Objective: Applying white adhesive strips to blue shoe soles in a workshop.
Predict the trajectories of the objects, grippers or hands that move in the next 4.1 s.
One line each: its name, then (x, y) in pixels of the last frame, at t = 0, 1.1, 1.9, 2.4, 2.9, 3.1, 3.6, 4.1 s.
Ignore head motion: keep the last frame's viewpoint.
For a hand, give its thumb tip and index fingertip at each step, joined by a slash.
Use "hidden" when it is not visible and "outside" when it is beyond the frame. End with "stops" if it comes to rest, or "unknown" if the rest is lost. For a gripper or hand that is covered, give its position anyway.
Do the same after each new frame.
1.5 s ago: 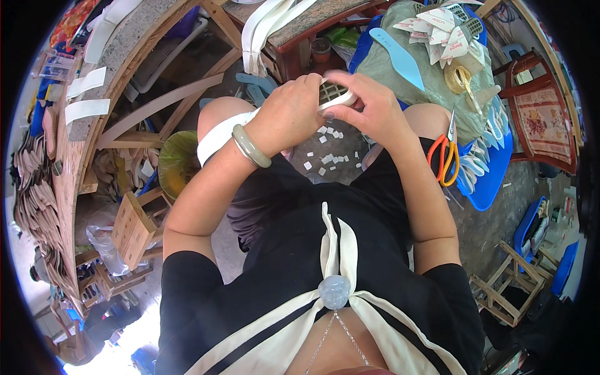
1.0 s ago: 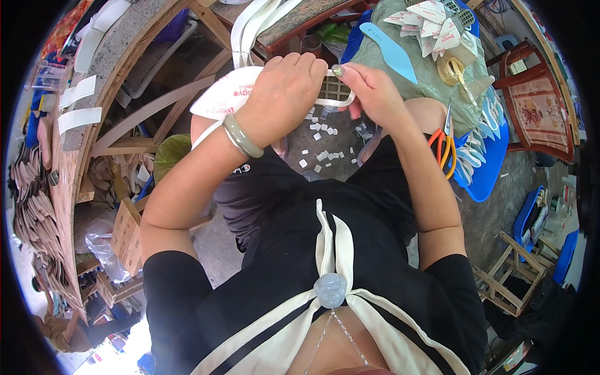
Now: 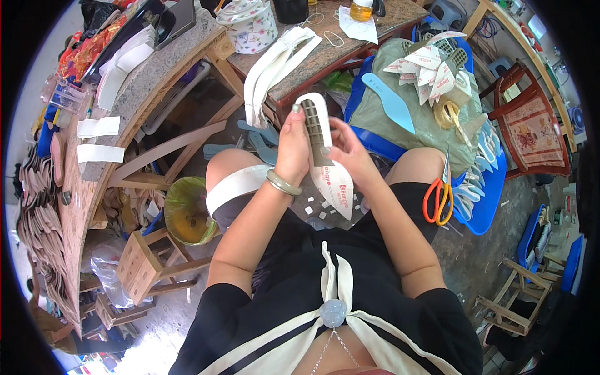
blue shoe sole with white edging: (323, 155) (320, 119) (323, 120) (322, 118) (321, 114) (316, 109) (328, 43) (317, 58)
thin rubber band: (334, 38) (332, 40) (334, 41) (335, 21) hidden hidden hidden hidden
left hand: (295, 109)/(314, 108) (326, 121)/(329, 119) (331, 122)/(334, 119) (329, 120)/(334, 119) (323, 116)/(334, 114) (317, 110)/(325, 106) (319, 110)/(324, 108) (361, 168)/(360, 164)
right hand: (323, 149)/(327, 121) (342, 40)/(347, 41) (338, 35)/(341, 38) (333, 13)/(331, 12) (340, 11)/(335, 3) (344, 83)/(341, 80) (332, 51)/(327, 57) (351, 125)/(351, 126)

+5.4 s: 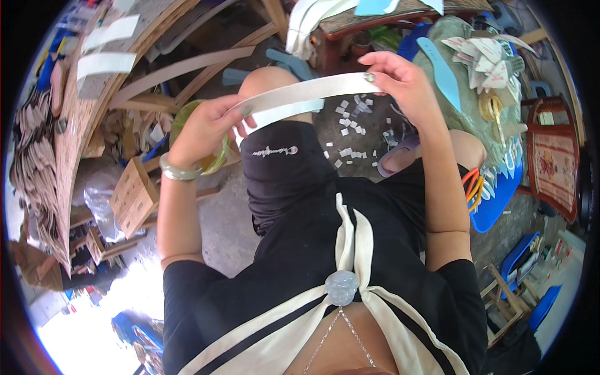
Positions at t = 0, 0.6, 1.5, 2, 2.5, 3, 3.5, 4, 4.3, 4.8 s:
blue shoe sole stamped 3300: (442, 72) (442, 72) (411, 58) (370, 89) (365, 115) (379, 90) (384, 93) (390, 85) (377, 79) (340, 73)
white adhesive strip: (305, 90) (400, 154) (430, 137) (418, 103) (407, 117) (411, 105) (406, 117) (395, 126) (397, 119) (359, 74)
left hand: (246, 107)/(254, 114) (415, 78)/(430, 73) (408, 64)/(408, 57) (371, 48)/(383, 60) (363, 58)/(371, 75) (381, 69)/(381, 67) (381, 81)/(380, 72) (392, 96)/(386, 78) (384, 94)/(385, 55) (319, 56)/(376, 43)
right hand: (371, 75)/(361, 62) (410, 148)/(413, 142) (443, 136)/(442, 125) (433, 83)/(425, 71) (417, 98)/(413, 87) (426, 86)/(420, 80) (422, 95)/(415, 86) (416, 107)/(420, 99) (407, 83)/(404, 78) (377, 93)/(374, 80)

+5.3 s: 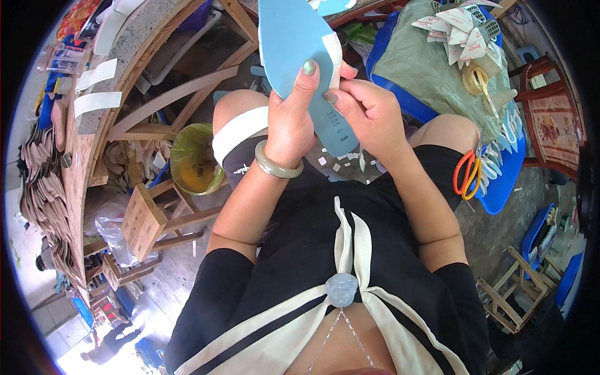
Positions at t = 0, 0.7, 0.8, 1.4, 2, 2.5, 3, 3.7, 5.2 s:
blue shoe sole stamped 3300: (305, 66) (324, 79) (326, 80) (247, 81) (233, 92) (221, 94) (222, 92) (299, 87) (339, 113)
white adhesive strip: (334, 77) (338, 101) (339, 100) (327, 103) (322, 125) (327, 120) (319, 125) (342, 92) (341, 56)
left hand: (309, 62)/(332, 54) (310, 92)/(351, 82) (306, 97)/(348, 82) (287, 84)/(289, 52) (235, 91)/(259, 54) (223, 93)/(247, 49) (224, 93)/(249, 46) (325, 120)/(324, 91) (348, 84)/(360, 78)
right hand: (330, 96)/(329, 92) (339, 61)/(340, 80) (338, 59)/(339, 75) (356, 110)/(349, 95) (349, 139)/(342, 124) (356, 127)/(346, 112) (342, 140)/(337, 122) (365, 101)/(373, 96) (366, 58)/(355, 48)

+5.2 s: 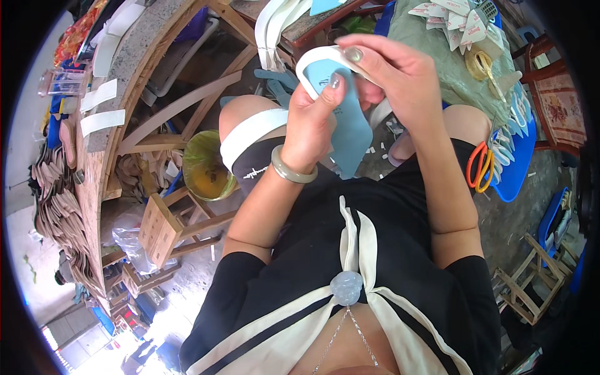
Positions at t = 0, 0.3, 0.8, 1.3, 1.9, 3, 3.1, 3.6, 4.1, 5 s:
blue shoe sole stamped 3300: (339, 112) (322, 113) (313, 110) (304, 116) (310, 105) (305, 110) (310, 109) (317, 109) (327, 163) (331, 104)
white adhesive strip: (336, 54) (309, 64) (295, 76) (254, 67) (267, 64) (275, 72) (282, 63) (286, 70) (327, 185) (300, 58)
orange-handled scissors: (482, 161) (482, 161) (482, 161) (482, 161) (482, 161) (482, 161) (482, 161) (479, 154) (398, 162) (474, 148)
left hand: (345, 82)/(358, 74) (294, 73)/(319, 49) (304, 99)/(318, 60) (276, 84)/(291, 75) (332, 91)/(340, 82) (333, 108)/(335, 99) (339, 111)/(341, 100) (339, 99)/(341, 89) (352, 122)/(345, 106) (355, 96)/(361, 93)
right hand: (360, 53)/(349, 44) (348, 97)/(344, 82) (336, 114)/(330, 98) (355, 117)/(348, 104) (374, 93)/(359, 88) (361, 104)/(352, 92) (364, 107)/(357, 95) (474, 161)/(489, 143) (384, 206)/(390, 142) (471, 151)/(483, 134)

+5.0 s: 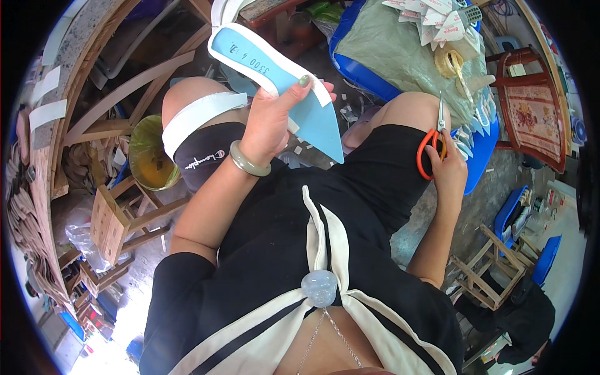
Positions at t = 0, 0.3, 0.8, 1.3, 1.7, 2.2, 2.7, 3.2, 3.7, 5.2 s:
blue shoe sole stamped 3300: (281, 89) (313, 93) (283, 107) (286, 120) (298, 110) (258, 84) (254, 74) (311, 79) (321, 109) outside
white adhesive strip: (253, 37) (289, 32) (319, 39) (354, 76) (338, 43) (330, 87) (325, 83) (333, 77) (341, 75) hidden
left hand: (310, 82)/(317, 78) (337, 95)/(336, 88) (292, 47)/(321, 77) (331, 76)/(337, 114) (309, 44)/(337, 80) (296, 83)/(299, 63) (295, 69)/(302, 55) (329, 84)/(317, 50) (318, 53)/(317, 56) outside
right hand: (431, 146)/(445, 130) (387, 118)/(373, 114) (357, 64)/(333, 57) (336, 51)/(321, 48) (315, 75)/(325, 25) (347, 53)/(315, 54) (339, 51)/(319, 65) (346, 43)/(342, 39) (341, 30)/(333, 33) (320, 65)/(319, 50)

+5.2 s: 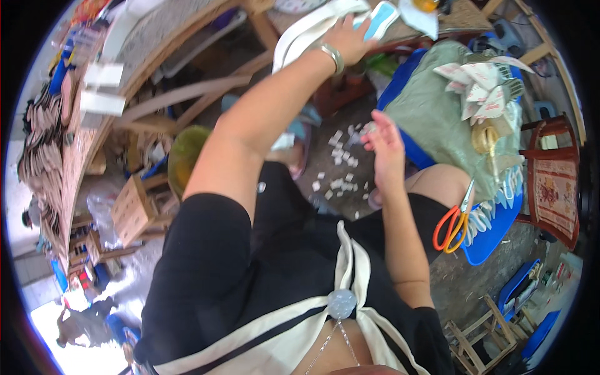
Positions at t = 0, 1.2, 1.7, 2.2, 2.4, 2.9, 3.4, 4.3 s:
blue shoe sole stamped 3300: (377, 22) (351, 44) (359, 30) (375, 26) stops
white adhesive strip: (281, 142) (266, 138) (258, 157) (262, 157) (263, 145) (341, 126) (439, 179) (437, 187)
left hand: (373, 41)/(365, 22) (249, 156)/(247, 150) (235, 163)/(233, 154) (235, 161)/(235, 150) (235, 144)/(233, 135) (265, 142)/(279, 145) (438, 85)/(435, 66) (429, 18)/(426, 19)
right hand: (371, 130)/(374, 113) (268, 144)/(265, 139) (349, 51)/(339, 50) (362, 34)/(354, 41) (300, 86)/(298, 86) (421, 126)/(408, 115) (438, 185)/(447, 175) (440, 187)/(446, 175)

